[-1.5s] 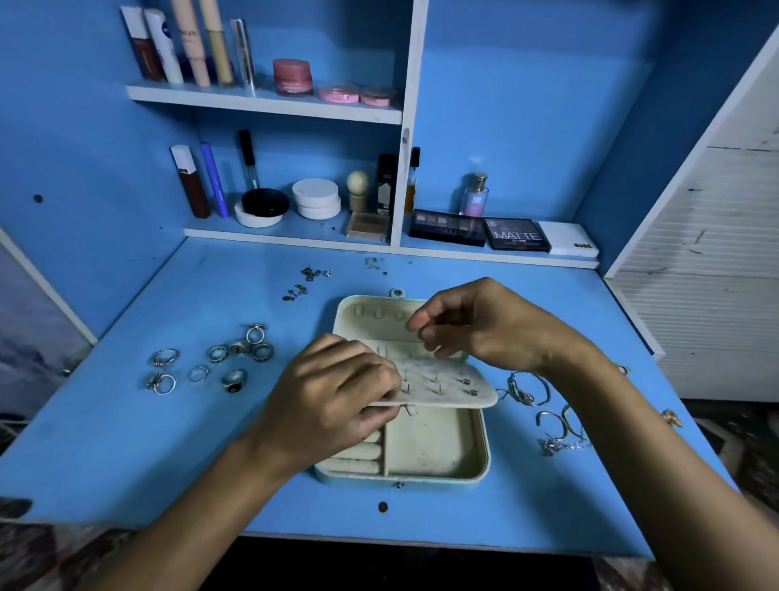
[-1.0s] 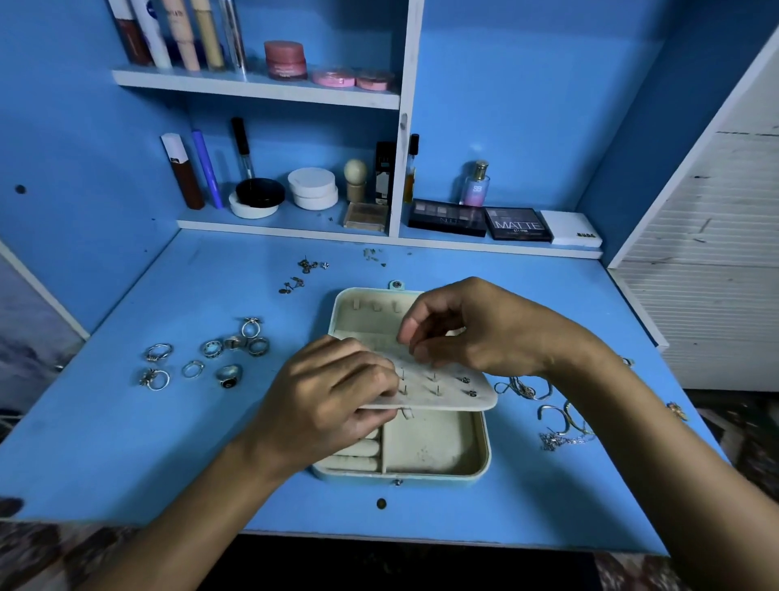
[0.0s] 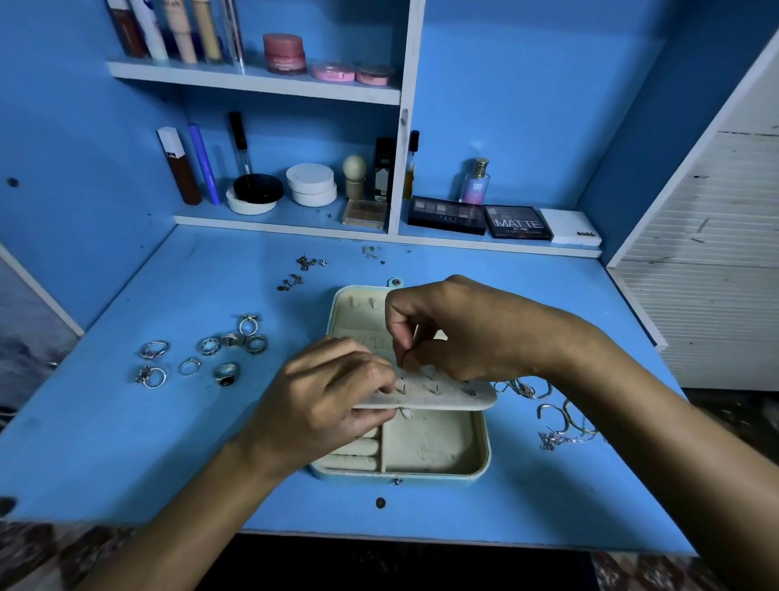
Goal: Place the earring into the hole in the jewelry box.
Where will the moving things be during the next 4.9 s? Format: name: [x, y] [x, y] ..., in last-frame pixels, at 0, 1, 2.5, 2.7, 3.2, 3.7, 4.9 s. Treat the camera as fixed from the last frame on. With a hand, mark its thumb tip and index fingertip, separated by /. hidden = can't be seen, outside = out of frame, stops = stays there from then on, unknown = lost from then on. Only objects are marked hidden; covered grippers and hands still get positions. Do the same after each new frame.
cream earring panel of jewelry box: [416, 388] [416, 390] [418, 343] [410, 324] [401, 313] [397, 318] [397, 319]
left hand: [402, 381]/[380, 379] [400, 380]/[373, 387] [412, 345]/[385, 325] [416, 318]/[385, 287] [408, 294]/[386, 264] [393, 285]/[387, 275] [308, 250]/[309, 253]
right hand: [412, 357]/[407, 350] [408, 358]/[405, 351] [471, 266]/[458, 274] [478, 244]/[453, 256] [474, 246]/[437, 269] [462, 263]/[432, 281] [462, 261]/[432, 281]

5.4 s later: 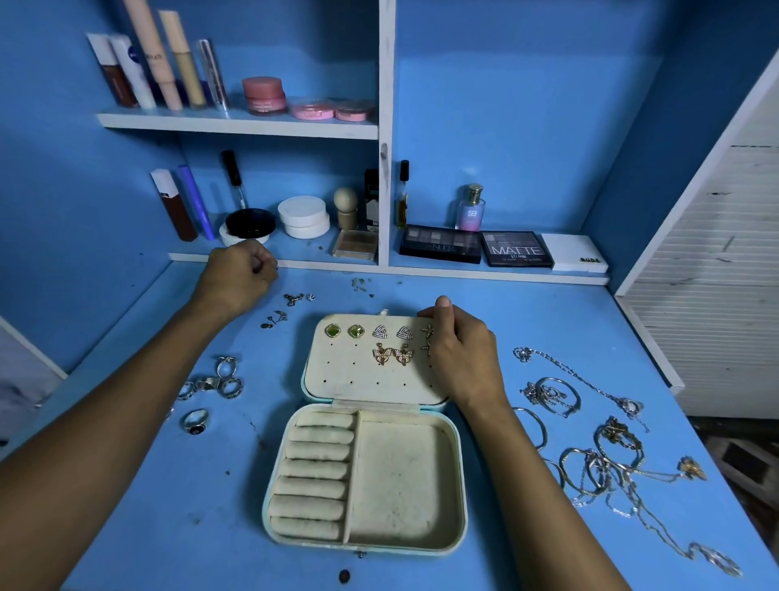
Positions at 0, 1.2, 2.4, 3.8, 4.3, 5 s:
small gold stud earring: hidden [337, 327] [353, 344] [358, 346] [354, 346] hidden
left hand: [267, 269]/[270, 271] [342, 337]/[341, 318] [351, 352]/[352, 340] [364, 354]/[357, 349] [344, 316]/[339, 303] [358, 338]/[345, 316]

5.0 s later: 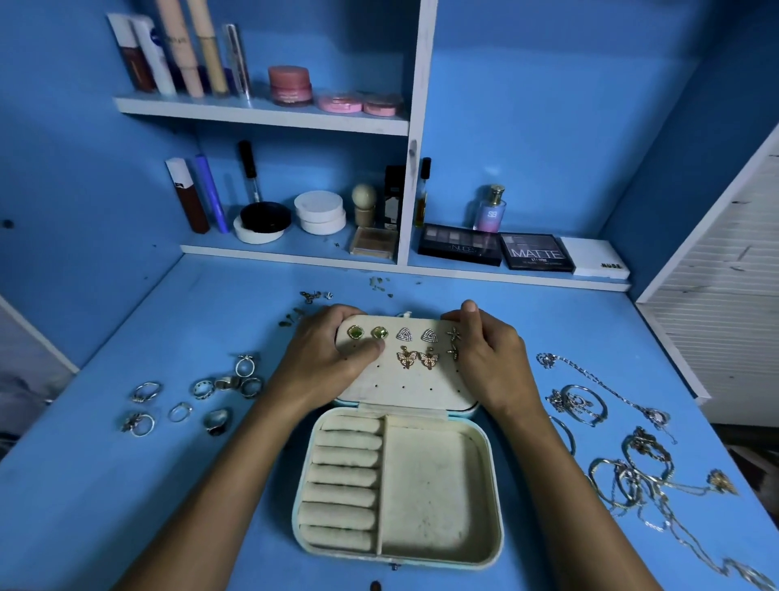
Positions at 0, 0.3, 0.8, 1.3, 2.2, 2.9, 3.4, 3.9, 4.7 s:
cream earring panel of jewelry box: [402, 363] [403, 363] [398, 362] [400, 362] [398, 359] [401, 381] [399, 430] [400, 434] [400, 437]
tiny earring back: hidden hidden hidden hidden [444, 276] [449, 288] [396, 354] [372, 398] [368, 415]
left hand: [382, 339]/[366, 316] [378, 340]/[365, 312] [380, 338]/[363, 312] [377, 337]/[361, 309] [381, 336]/[363, 304] [370, 370]/[357, 332] [356, 429]/[345, 381] [352, 431]/[342, 383] [353, 433]/[338, 380]
right hand: [473, 300]/[441, 319] [444, 289]/[437, 318] [403, 278]/[396, 280] [394, 270]/[387, 275] [452, 283]/[444, 282] [458, 294]/[451, 291] [408, 354]/[393, 357] [386, 394]/[363, 392] [380, 409]/[368, 392]

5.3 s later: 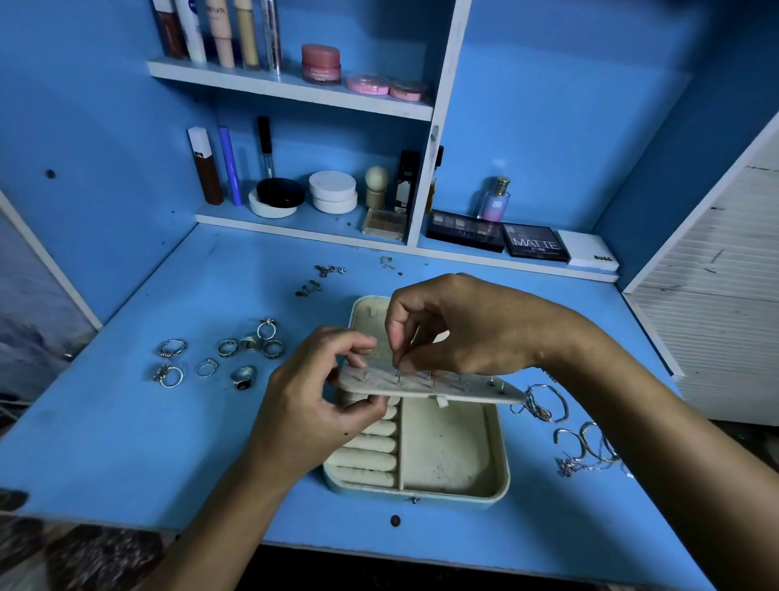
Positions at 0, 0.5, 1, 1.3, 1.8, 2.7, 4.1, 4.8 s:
cream earring panel of jewelry box: [428, 385] [429, 387] [428, 385] [428, 386] [428, 388] [423, 323] [417, 333] [417, 333]
left hand: [380, 386]/[373, 336] [380, 389]/[374, 337] [380, 386]/[371, 335] [381, 387]/[372, 335] [380, 389]/[369, 337] [397, 312]/[374, 267] [333, 265]/[332, 255] [326, 270]/[325, 270]
right hand: [404, 365]/[398, 351] [400, 372]/[395, 359] [405, 363]/[389, 348] [406, 366]/[387, 349] [404, 367]/[388, 353] [502, 262]/[471, 270] [479, 283]/[460, 311] [482, 282]/[460, 307]

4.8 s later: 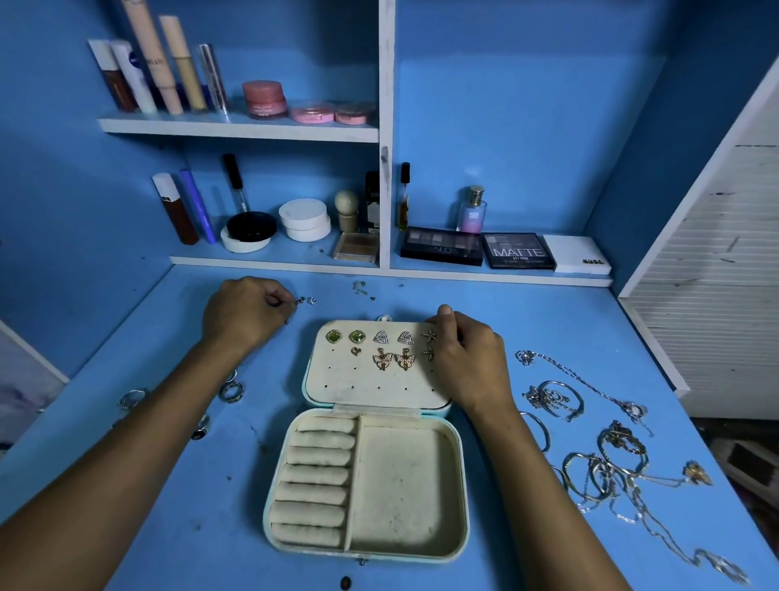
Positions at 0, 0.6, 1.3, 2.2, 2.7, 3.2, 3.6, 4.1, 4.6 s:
small gold stud earring: [295, 302] [282, 286] [314, 323] [331, 347] [334, 349] [336, 350] [331, 350] hidden hidden
left hand: [293, 302]/[292, 302] [277, 288]/[277, 284] [308, 333]/[316, 315] [330, 357]/[329, 341] [335, 361]/[329, 345] [339, 357]/[335, 346] [307, 330]/[313, 315] [331, 345]/[331, 320] [329, 343]/[334, 317]

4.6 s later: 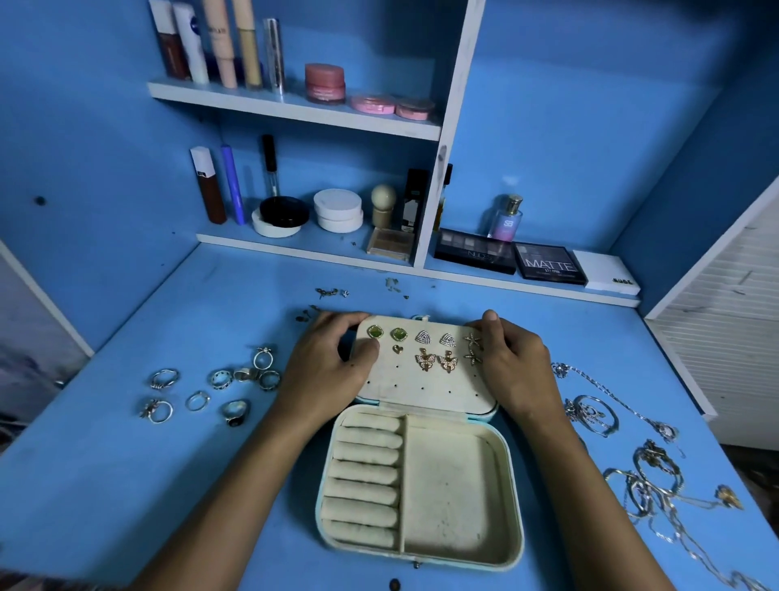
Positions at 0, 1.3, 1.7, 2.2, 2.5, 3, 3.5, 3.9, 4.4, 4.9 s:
cream earring panel of jewelry box: [424, 364] [421, 366] [421, 366] [423, 363] [422, 359] [435, 374] [434, 426] stops
tiny earring back: hidden hidden hidden [420, 272] [458, 267] [478, 287] [429, 323] [401, 343] [380, 371] [369, 396]
left hand: [372, 339]/[374, 313] [371, 337]/[368, 314] [371, 336]/[368, 314] [370, 339]/[371, 311] [373, 334]/[372, 303] [372, 357]/[368, 323] [348, 416]/[348, 375] [345, 425]/[346, 380] [347, 423]/[347, 379] [348, 423]/[343, 372]
right hand: [491, 310]/[464, 330] [392, 285]/[384, 286] [397, 277]/[388, 281] [434, 276]/[421, 274] [472, 271]/[459, 268] [485, 289]/[479, 290] [441, 326]/[430, 329] [414, 340]/[400, 347] [388, 378]/[378, 362] [377, 390]/[365, 367]

